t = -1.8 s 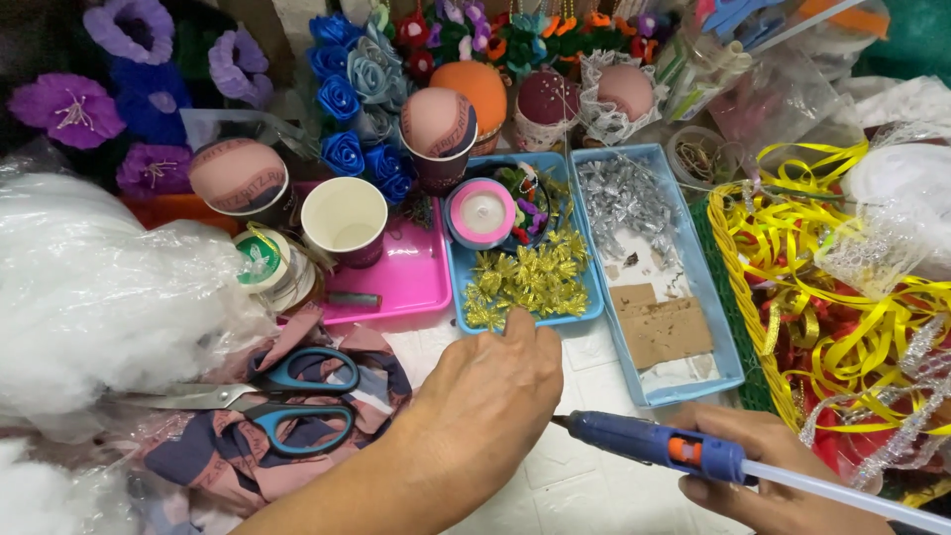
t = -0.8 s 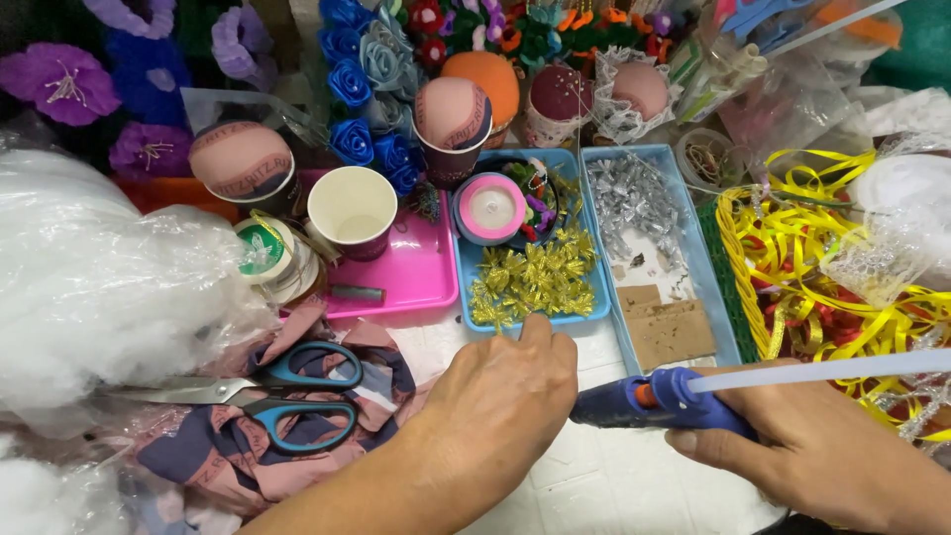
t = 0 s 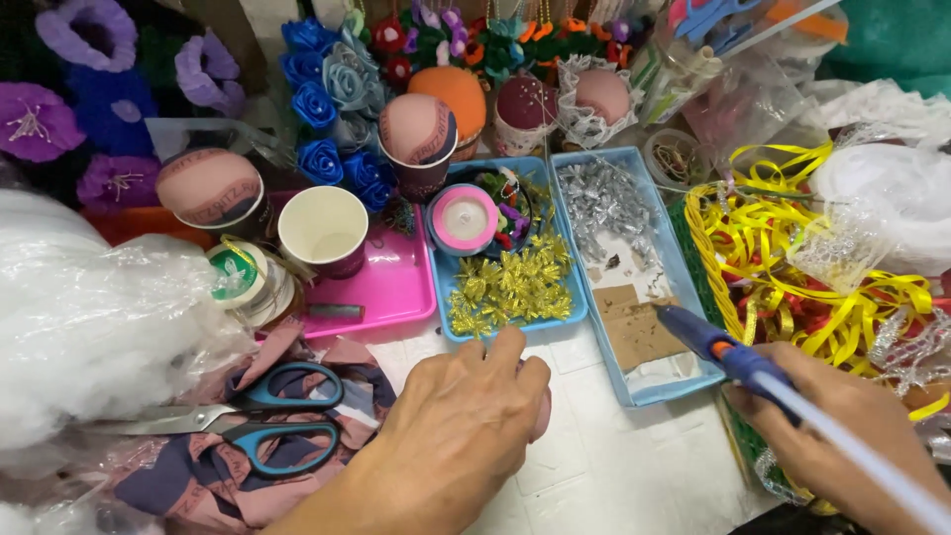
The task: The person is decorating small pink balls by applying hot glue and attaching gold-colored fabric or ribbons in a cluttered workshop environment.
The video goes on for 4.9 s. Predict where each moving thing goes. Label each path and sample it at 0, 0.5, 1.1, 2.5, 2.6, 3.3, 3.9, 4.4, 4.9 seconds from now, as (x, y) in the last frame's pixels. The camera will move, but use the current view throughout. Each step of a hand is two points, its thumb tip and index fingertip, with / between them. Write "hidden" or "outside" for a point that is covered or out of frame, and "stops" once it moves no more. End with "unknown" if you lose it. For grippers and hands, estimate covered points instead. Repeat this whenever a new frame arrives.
blue hot glue gun: (728, 357) (675, 359) (688, 393) (619, 457) (616, 457) (631, 446) (624, 444) (704, 405) (706, 406)
paper cup topped with pink fabric ball: (538, 412) (540, 411) (539, 407) (542, 414) (543, 414) (547, 411) (538, 409) (524, 391) (531, 390)
left hand: (512, 395)/(513, 402) (556, 442)/(518, 388) (531, 399)/(507, 372) (501, 396)/(510, 379) (496, 398)/(512, 381) (511, 391)/(517, 376) (513, 397)/(512, 391) (501, 428)/(530, 357) (551, 461)/(516, 355)
right hand: (735, 395)/(738, 377) (688, 394)/(702, 367) (713, 431)/(706, 386) (640, 498)/(650, 491) (638, 498)/(633, 473) (655, 490)/(662, 472) (647, 486)/(626, 444) (735, 452)/(747, 478) (733, 449)/(739, 475)

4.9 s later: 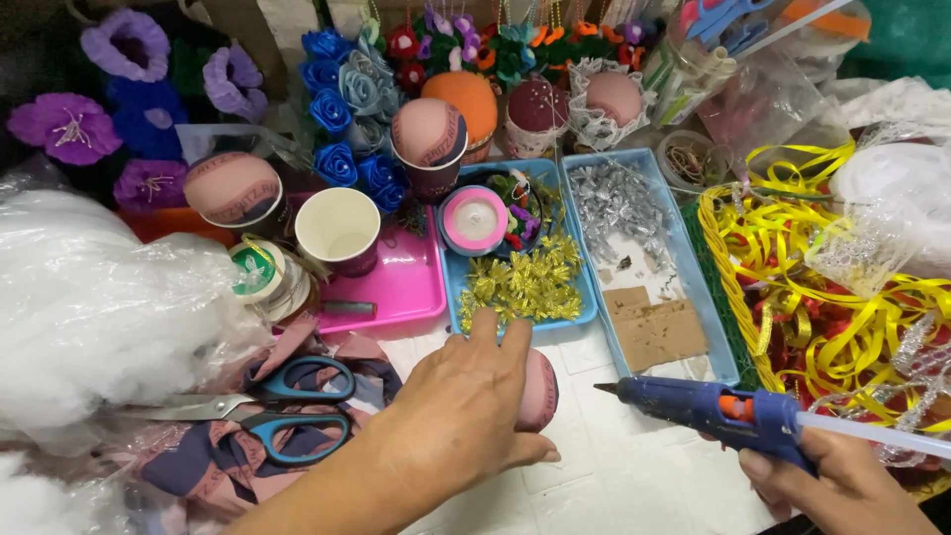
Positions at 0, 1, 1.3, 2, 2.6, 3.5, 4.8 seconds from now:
blue hot glue gun: (716, 412) (679, 472) (622, 467) (614, 455) (626, 456) (623, 461) (656, 442)
paper cup topped with pink fabric ball: (533, 391) (527, 394) (529, 402) (535, 413) (542, 411) (536, 410) (522, 401)
left hand: (553, 461)/(519, 355) (495, 427)/(530, 332) (492, 433)/(530, 352) (508, 410)/(533, 377) (501, 414)/(534, 379) (490, 414)/(533, 364) (492, 434)/(527, 344)
right hand: (744, 456)/(750, 483) (707, 505)/(695, 491) (653, 511)/(661, 493) (656, 493)/(632, 462) (657, 492)/(630, 449) (646, 500)/(657, 494) (684, 484)/(696, 468)

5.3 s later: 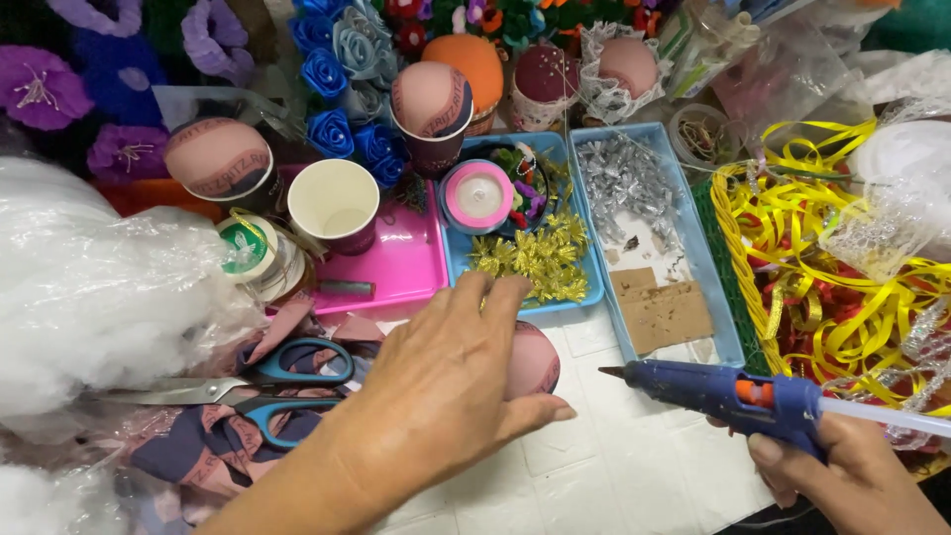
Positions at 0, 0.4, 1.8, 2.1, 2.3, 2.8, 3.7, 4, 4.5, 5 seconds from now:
blue hot glue gun: (731, 397) (716, 403) (680, 451) (664, 458) (656, 456) (661, 452) (742, 376) (681, 333) (678, 333) hidden
paper cup topped with pink fabric ball: (529, 364) (528, 366) (552, 390) (563, 399) (567, 401) (569, 400) (536, 389) (522, 378) (525, 382) (498, 318)
left hand: (566, 415)/(524, 298) (531, 403)/(516, 307) (528, 418)/(548, 339) (528, 423)/(557, 353) (522, 421)/(556, 368) (528, 427)/(558, 375) (539, 421)/(535, 317) (528, 435)/(512, 294) (540, 437)/(500, 339) (518, 330)/(456, 271)
right hand: (751, 435)/(764, 476) (736, 439)/(734, 464) (706, 488)/(707, 479) (691, 495)/(700, 492) (690, 495)/(675, 449) (684, 498)/(696, 486) (756, 423)/(754, 412) (699, 374)/(716, 345) (685, 384)/(686, 328) (577, 331)/(554, 254)

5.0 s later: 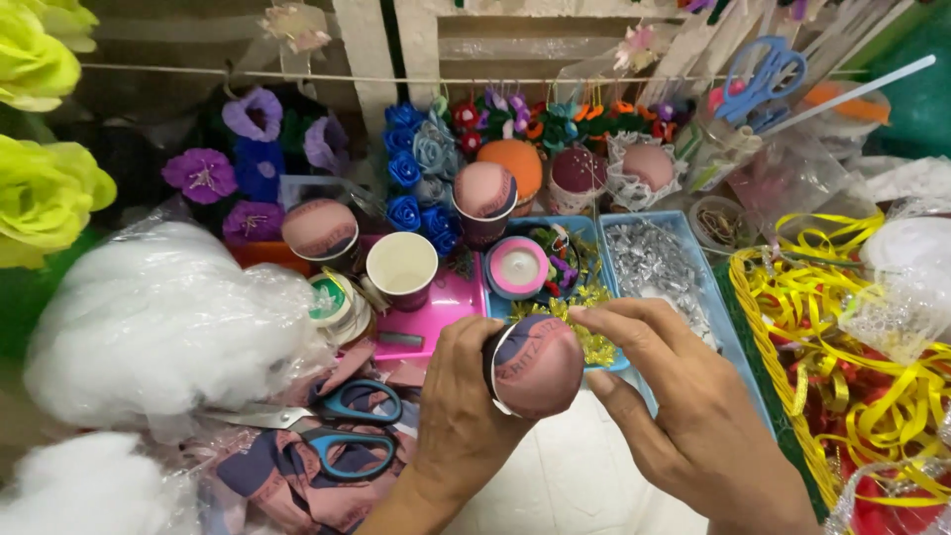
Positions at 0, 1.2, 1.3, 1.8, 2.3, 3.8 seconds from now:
paper cup topped with pink fabric ball: (532, 367) (549, 321) (549, 318) (550, 324) (551, 328) (551, 336)
left hand: (548, 381)/(499, 325) (529, 317)/(517, 272) (545, 335)/(518, 274) (546, 370)/(531, 282) (539, 363)/(536, 288) (547, 355)/(538, 289)
right hand: (594, 373)/(577, 313) (573, 330)/(578, 288) (574, 330)/(577, 281) (560, 355)/(562, 280) (570, 379)/(556, 300) (589, 385)/(569, 307)

